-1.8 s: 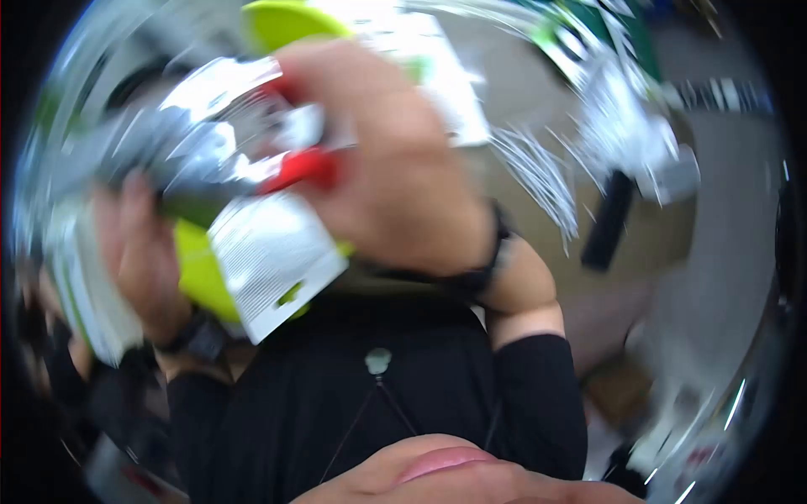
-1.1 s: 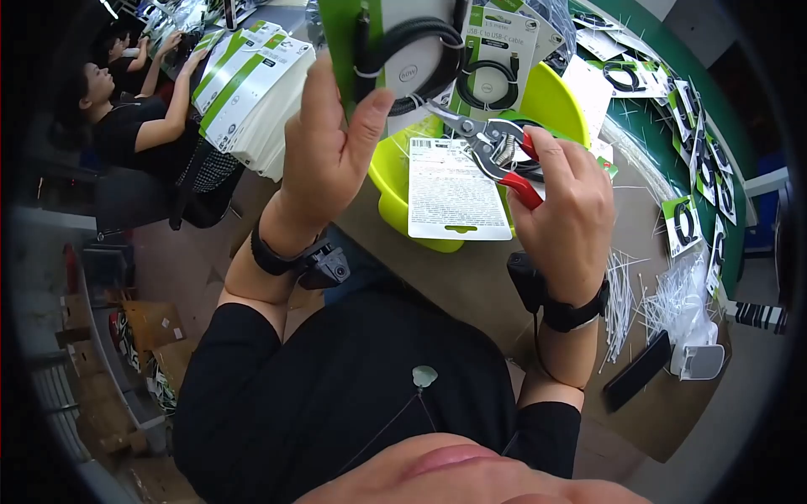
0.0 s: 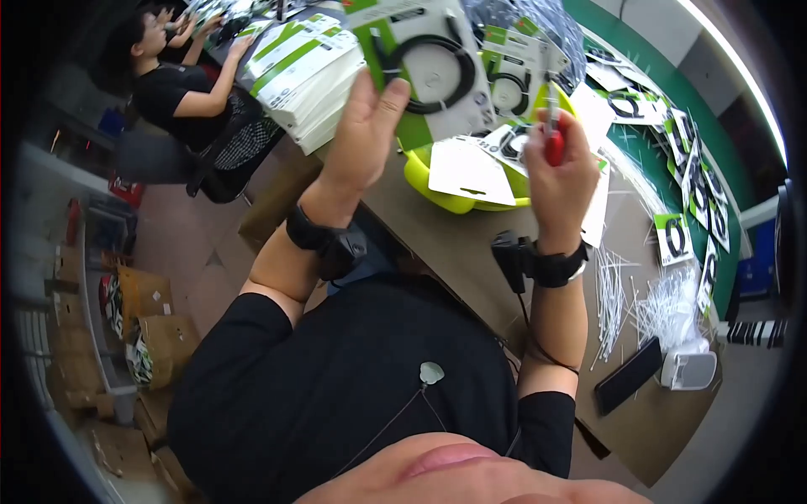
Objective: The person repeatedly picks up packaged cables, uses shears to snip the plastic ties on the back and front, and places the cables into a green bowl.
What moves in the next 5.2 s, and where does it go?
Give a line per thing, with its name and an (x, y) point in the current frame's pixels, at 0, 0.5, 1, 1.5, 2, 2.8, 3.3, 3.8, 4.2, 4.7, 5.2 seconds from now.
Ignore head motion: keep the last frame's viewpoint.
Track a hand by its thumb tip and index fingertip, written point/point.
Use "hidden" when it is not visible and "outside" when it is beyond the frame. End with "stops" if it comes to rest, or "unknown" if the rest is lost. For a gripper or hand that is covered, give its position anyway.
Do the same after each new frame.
red-handled shears: (552, 123) (586, 116) (593, 123) (615, 127) (640, 133) (500, 131) (504, 138) (503, 135) (501, 136) (516, 133) (491, 150)
black cable on green-white card: (422, 66) (244, 167) hidden hidden hidden hidden hidden hidden hidden hidden hidden
black cable on green-white card: (511, 146) (511, 146) (511, 146) (554, 161) (535, 58) (404, 95) (410, 99) (457, 123) (462, 124) (467, 123) (443, 102)
left hand: (397, 83)/(406, 66) (221, 181)/(229, 160) (335, 140)/(336, 116) (520, 153)/(533, 129) (491, 82)/(500, 63) (375, 100)/(396, 96) (384, 105)/(403, 95) (434, 129)/(452, 122) (441, 131)/(458, 123) (440, 133)/(458, 125) (410, 104)/(426, 99)
right hand: (528, 132)/(539, 111) (557, 126)/(579, 111) (564, 134)/(600, 115) (594, 135)/(621, 128) (608, 131)/(636, 126) (528, 164)/(531, 118) (529, 168)/(531, 121) (536, 169)/(533, 118) (534, 165)/(532, 118) (528, 170)/(534, 125) (531, 167)/(524, 130)

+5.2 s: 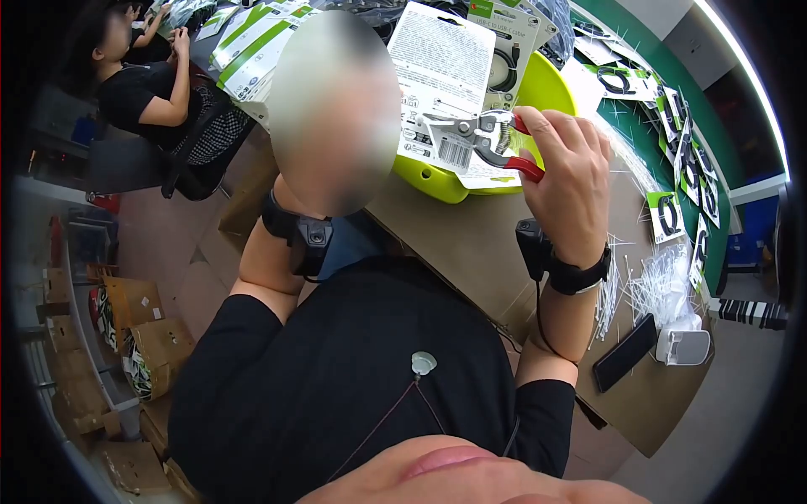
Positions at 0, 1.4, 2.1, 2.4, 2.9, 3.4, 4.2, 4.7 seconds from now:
red-handled shears: (487, 136) (521, 123) (545, 112) (594, 102) (552, 104) (492, 124) (492, 123) (501, 132)
black cable on green-white card: (435, 86) (434, 66) (451, 55) (529, 85) (444, 52) (427, 39) (426, 44) (438, 48)
left hand: (393, 87)/(412, 80) (403, 73)/(419, 66) (435, 78)/(434, 51) (495, 157)/(508, 99) (416, 52)/(436, 36) (409, 52)/(417, 40) (408, 49)/(418, 44) (418, 59)/(427, 45)
right hand: (530, 153)/(525, 115) (552, 154)/(558, 106) (521, 142)/(531, 107) (537, 112)/(539, 89) (528, 128)/(546, 93) (518, 160)/(528, 115) (527, 155)/(529, 105) (526, 165)/(527, 120)

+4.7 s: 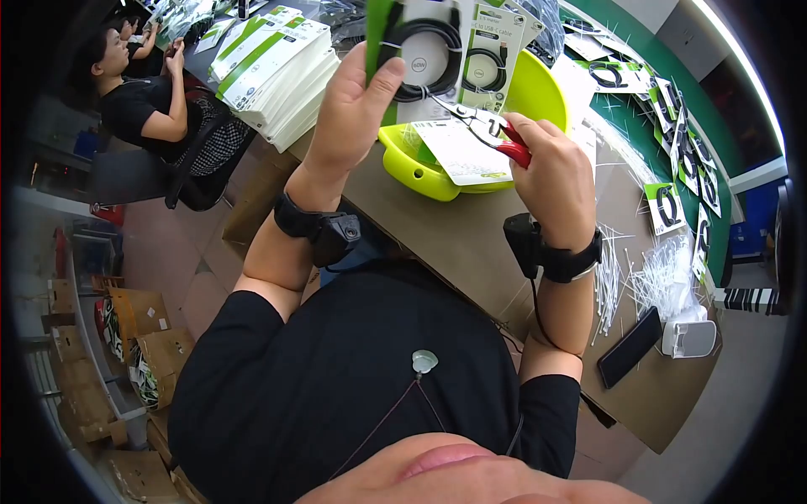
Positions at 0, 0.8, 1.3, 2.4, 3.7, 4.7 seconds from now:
red-handled shears: (489, 129) (563, 113) (595, 98) (590, 119) (512, 133) (495, 152)
black cable on green-white card: (420, 50) (219, 141) hidden hidden hidden hidden
black cable on green-white card: (463, 152) (463, 152) (463, 152) (413, 53) (444, 122) (432, 109)
left hand: (400, 62)/(410, 48) (168, 123)/(166, 94) (232, 198)/(231, 189) (398, 61)/(411, 44) (418, 130)/(442, 119) (407, 104)/(427, 101)
right hand: (515, 160)/(513, 115) (534, 111)/(554, 91) (592, 111)/(582, 69) (560, 148)/(601, 91) (551, 165)/(549, 109) (535, 177)/(523, 124)

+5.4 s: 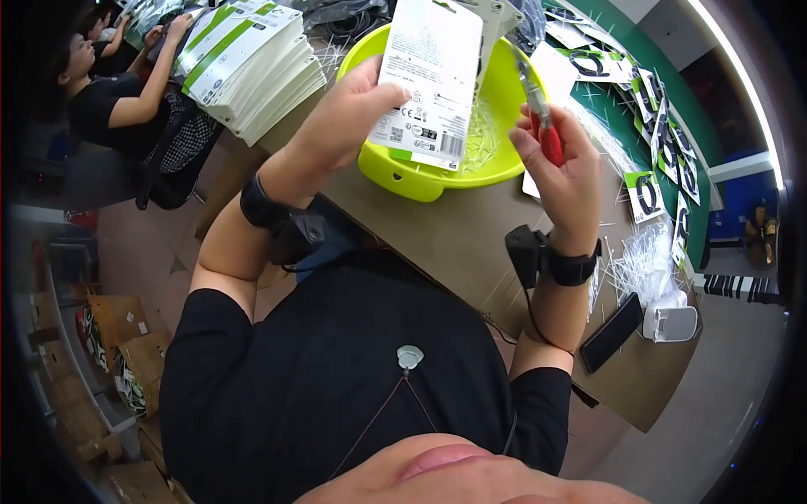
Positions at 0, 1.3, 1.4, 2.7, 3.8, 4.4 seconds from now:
red-handled shears: (540, 111) (472, 128) (471, 128) (556, 109) (573, 114) (478, 118)
black cable on green-white card: (426, 78) (414, 48) (418, 48) (221, 235) hidden hidden
black cable on green-white card: (494, 28) (494, 28) (494, 28) (494, 28) (389, 41) (362, 82)
left hand: (413, 87)/(426, 73) (413, 72)/(401, 43) (415, 75)/(402, 46) (198, 220)/(188, 215) (376, 32)/(436, 51) (346, 71)/(424, 89)
right hand: (504, 152)/(517, 106) (510, 165)/(513, 113) (512, 163)/(516, 112) (521, 115)/(548, 89) (552, 145)/(595, 96) (507, 156)/(515, 100)

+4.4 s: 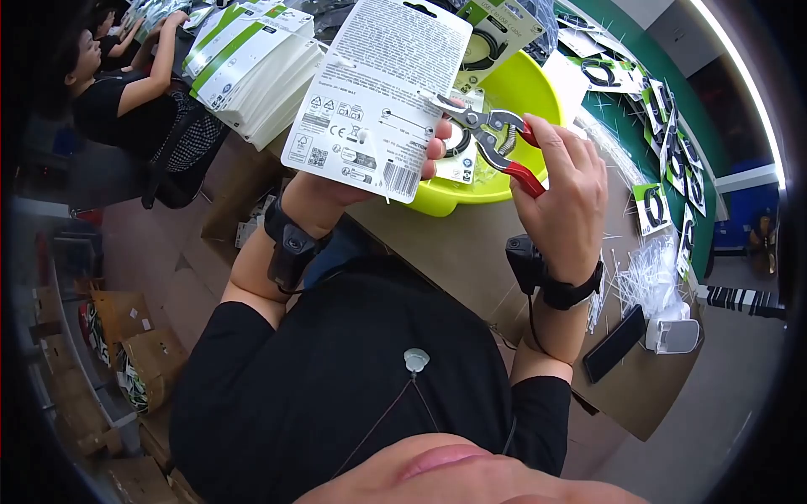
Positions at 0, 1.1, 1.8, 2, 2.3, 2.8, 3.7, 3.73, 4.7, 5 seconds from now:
red-handled shears: (494, 135) (498, 132) (474, 147) (471, 149) (552, 128) (485, 151) (440, 151) (440, 151) (597, 113) (595, 125)
black cable on green-white card: (378, 96) (442, 128) (402, 96) (404, 97) (428, 99) (410, 77) (445, 91) (437, 87) hidden hidden
left hand: (361, 83)/(440, 103) (420, 106)/(486, 144) (393, 83)/(453, 91) (400, 86)/(458, 93) (396, 71)/(428, 65) (387, 76)/(393, 47) (425, 96)/(439, 80) (413, 91)/(426, 74) (317, 99)/(334, 85) (441, 39)/(436, 19)
right hand: (521, 174)/(532, 119) (532, 167)/(538, 112) (512, 177)/(508, 121) (503, 179)/(499, 130) (543, 155)/(562, 108) (523, 185)/(522, 136) (486, 162)/(482, 134) (483, 163)/(479, 135) (555, 134)/(574, 103) (561, 136)/(596, 102)

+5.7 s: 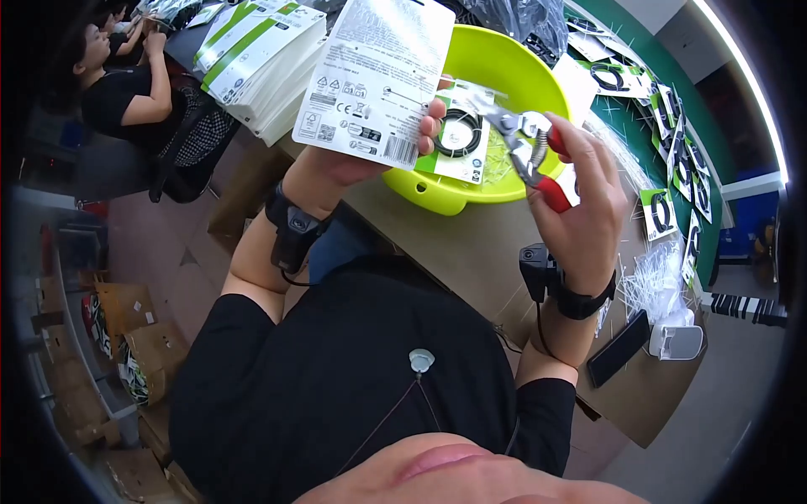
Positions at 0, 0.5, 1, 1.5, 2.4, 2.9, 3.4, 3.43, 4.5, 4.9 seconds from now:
red-handled shears: (527, 145) (492, 138) (533, 121) (498, 130) (482, 149) (546, 131) (494, 141) (494, 142) (549, 118) (572, 129)
black cable on green-white card: (376, 78) (382, 99) (401, 102) (448, 126) (409, 102) (419, 77) (432, 78) (434, 79) (183, 213) hidden
left hand: (362, 67)/(444, 84) (354, 90)/(439, 104) (394, 81)/(469, 111) (425, 108)/(490, 141) (404, 84)/(464, 93) (389, 66)/(412, 56) (411, 83)/(416, 65) (413, 86)/(417, 66) (174, 193)/(179, 172) (216, 184)/(213, 174)
right hand: (534, 179)/(556, 120) (523, 174)/(527, 117) (541, 161)/(552, 111) (527, 159)/(532, 106) (522, 175)/(515, 123) (559, 161)/(570, 116) (530, 173)/(530, 125) (530, 172)/(530, 125) (533, 129)/(552, 107) (547, 135)/(574, 111)

